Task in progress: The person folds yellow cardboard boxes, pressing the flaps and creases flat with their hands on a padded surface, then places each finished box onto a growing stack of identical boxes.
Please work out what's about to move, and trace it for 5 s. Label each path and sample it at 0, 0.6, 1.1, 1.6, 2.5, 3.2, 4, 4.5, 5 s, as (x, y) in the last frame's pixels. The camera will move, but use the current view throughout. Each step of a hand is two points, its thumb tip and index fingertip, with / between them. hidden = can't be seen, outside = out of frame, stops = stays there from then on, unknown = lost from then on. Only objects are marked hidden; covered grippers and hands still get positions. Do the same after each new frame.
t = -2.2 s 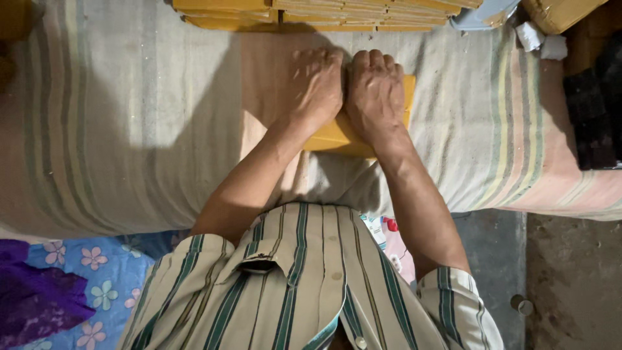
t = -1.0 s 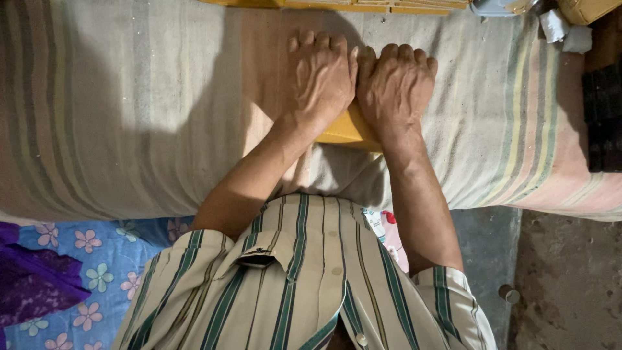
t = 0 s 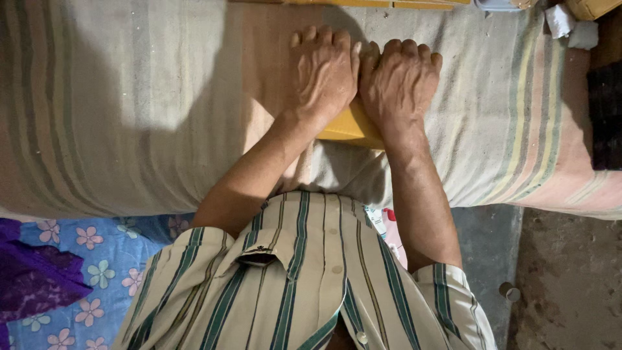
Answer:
left hand: (353, 47)/(340, 44) (355, 48)/(339, 45) (341, 45)/(327, 50) (341, 44)/(331, 45) (328, 56)/(319, 37) (352, 75)/(311, 35) (329, 92)/(330, 41) (363, 100)/(356, 54) (322, 114)/(348, 74)
right hand: (374, 48)/(391, 60) (373, 47)/(389, 60) (390, 51)/(403, 54) (393, 45)/(402, 55) (409, 71)/(449, 36) (402, 74)/(435, 84) (372, 93)/(400, 52) (372, 97)/(396, 58) (339, 144)/(362, 85)

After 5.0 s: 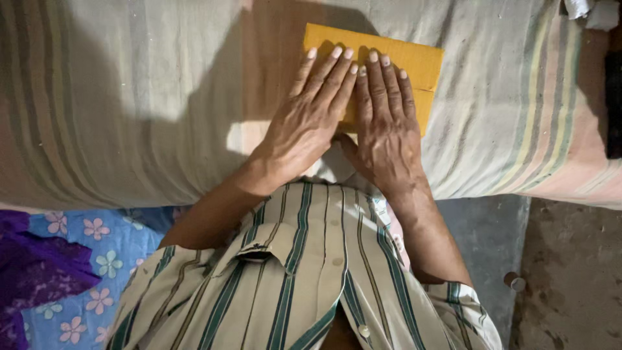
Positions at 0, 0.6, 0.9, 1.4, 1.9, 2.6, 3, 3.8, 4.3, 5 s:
left hand: (325, 103)/(351, 61) (340, 103)/(355, 63) (342, 124)/(314, 54) (332, 89)/(315, 44) (347, 109)/(330, 65) (366, 63)/(346, 19) (359, 52)/(341, 11) (343, 50)/(361, 28) (345, 48)/(357, 24) (353, 41)/(348, 36)
right hand: (343, 134)/(366, 72) (342, 121)/(368, 69) (372, 125)/(414, 77) (382, 102)/(413, 59) (371, 117)/(398, 72) (372, 73)/(398, 33) (374, 91)/(414, 48) (372, 48)/(379, 51) (367, 56)/(368, 45) (399, 32)/(403, 36)

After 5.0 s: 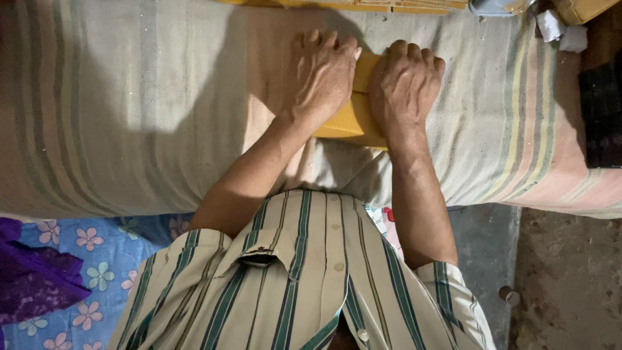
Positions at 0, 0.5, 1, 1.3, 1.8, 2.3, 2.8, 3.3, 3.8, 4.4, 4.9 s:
left hand: (349, 58)/(345, 54) (355, 61)/(359, 51) (357, 88)/(366, 52) (336, 133)/(329, 73) (316, 139)/(320, 81) (344, 133)/(333, 85) (358, 69)/(345, 53) (348, 61)/(326, 51) (354, 66)/(326, 50) (356, 72)/(335, 34) (343, 65)/(332, 25)
right hand: (392, 51)/(395, 55) (384, 62)/(397, 53) (371, 83)/(392, 44) (359, 125)/(403, 72) (365, 148)/(398, 88) (353, 134)/(393, 88) (390, 64)/(403, 46) (388, 59)/(415, 50) (403, 72)/(417, 63) (387, 73)/(408, 50) (394, 71)/(417, 41)

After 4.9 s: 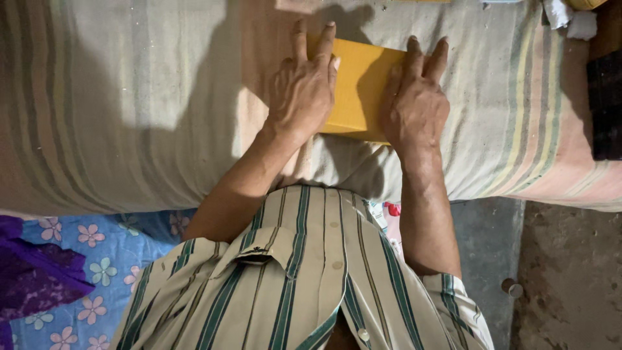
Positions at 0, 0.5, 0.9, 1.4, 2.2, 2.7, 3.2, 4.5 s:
yellow cardboard box: (358, 89) (358, 90) (361, 92) (375, 56) (362, 85) (354, 93) (351, 110) (349, 110)
left hand: (341, 57)/(330, 15) (338, 60)/(299, 13) (322, 71)/(310, 57) (323, 87)/(307, 43) (305, 95)/(309, 62) (300, 93)/(292, 47) (312, 106)/(296, 60) (311, 107)/(292, 60)
right hand: (394, 63)/(417, 31) (401, 71)/(443, 46) (401, 84)/(402, 90) (400, 100)/(439, 57) (430, 124)/(426, 80) (403, 110)/(427, 70) (389, 132)/(413, 89) (384, 125)/(426, 79)

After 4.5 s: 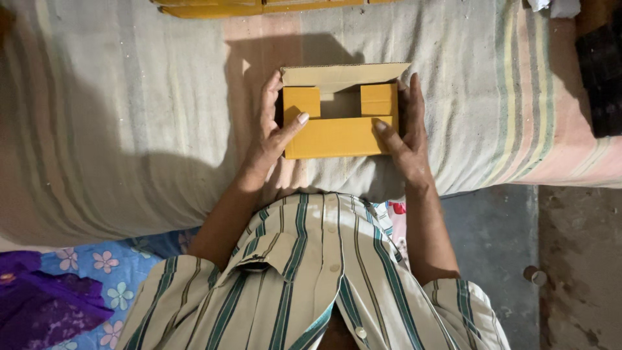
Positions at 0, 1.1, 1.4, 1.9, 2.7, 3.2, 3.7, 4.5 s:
left hand: (304, 116)/(281, 73) (284, 108)/(299, 75) (349, 118)/(321, 72) (344, 107)/(329, 72) (329, 87)/(315, 55) (325, 81)/(307, 48) (318, 84)/(316, 83) (322, 89)/(320, 85)
right hand: (378, 125)/(414, 75) (292, 118)/(303, 77) (323, 115)/(331, 75) (326, 109)/(339, 68) (353, 87)/(367, 55) (340, 87)/(357, 58) (348, 84)/(354, 79) (336, 94)/(343, 81)

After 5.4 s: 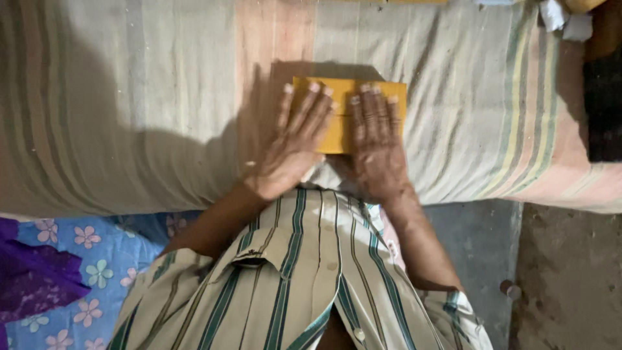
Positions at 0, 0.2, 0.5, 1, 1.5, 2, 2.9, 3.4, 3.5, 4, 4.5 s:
left hand: (324, 149)/(327, 96) (309, 134)/(334, 101) (299, 142)/(318, 103) (289, 135)/(308, 101) (297, 134)/(318, 104) (302, 133)/(320, 101) (332, 80)/(325, 81) (333, 80)/(326, 78) (333, 85)/(330, 79) (333, 89)/(334, 76) (329, 108)/(328, 71)
right hand: (328, 156)/(358, 98) (336, 151)/(354, 99) (359, 147)/(389, 98) (367, 149)/(395, 104) (362, 154)/(385, 103) (356, 151)/(370, 102) (339, 82)/(351, 78) (367, 79)/(376, 80) (353, 83)/(360, 73) (352, 84)/(355, 70) (335, 112)/(357, 73)

